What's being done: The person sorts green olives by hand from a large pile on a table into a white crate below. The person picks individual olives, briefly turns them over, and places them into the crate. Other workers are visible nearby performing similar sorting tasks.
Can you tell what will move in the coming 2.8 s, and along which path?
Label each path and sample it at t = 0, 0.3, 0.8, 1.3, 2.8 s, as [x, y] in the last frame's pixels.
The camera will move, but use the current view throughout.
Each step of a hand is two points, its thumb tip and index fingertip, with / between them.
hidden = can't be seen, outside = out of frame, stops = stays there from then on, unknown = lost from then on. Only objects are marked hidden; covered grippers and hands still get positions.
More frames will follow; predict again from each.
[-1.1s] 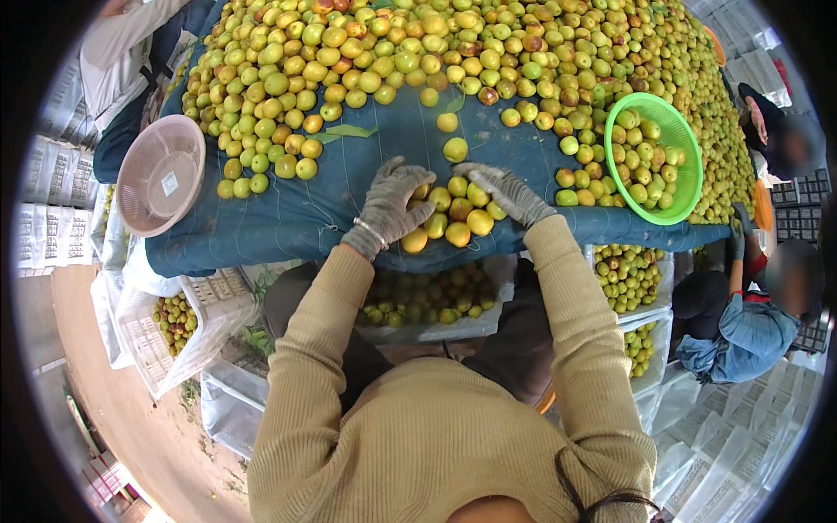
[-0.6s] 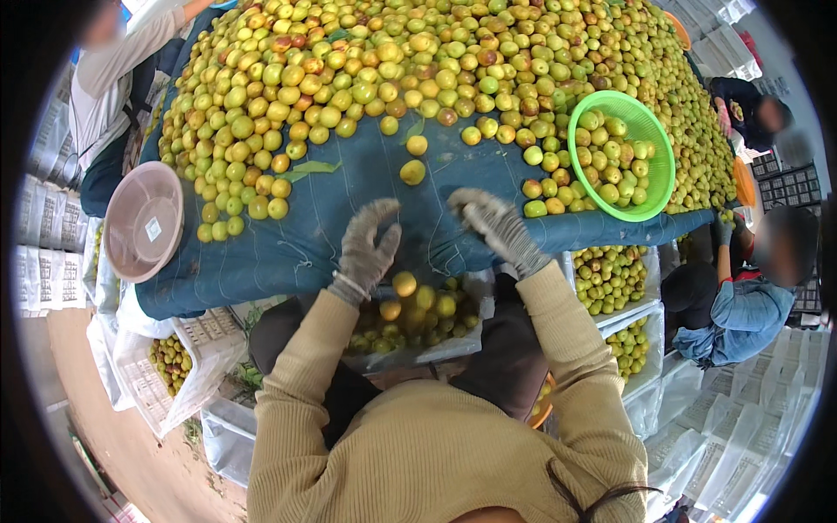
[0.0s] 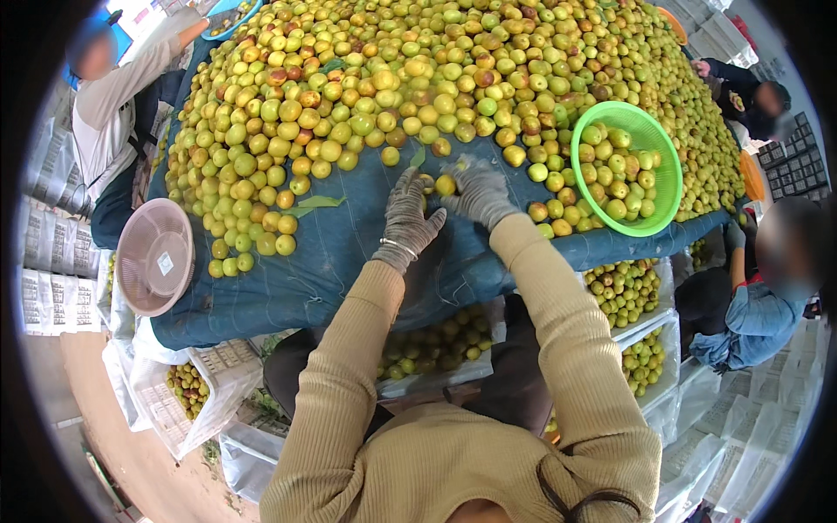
small handful of yellow-green olives: [439, 184] [426, 245] [434, 343] hidden hidden
green plastic basket of olives: [626, 167] [626, 167] [626, 167] [626, 167] [663, 193]
left hand: [437, 214]/[427, 181] [429, 259]/[419, 218] [431, 349]/[425, 322] [440, 368]/[437, 361] [585, 228]/[595, 213]
right hand: [447, 202]/[448, 169] [437, 261]/[429, 227] [437, 328]/[438, 322] [443, 364]/[442, 356] [668, 259]/[670, 249]

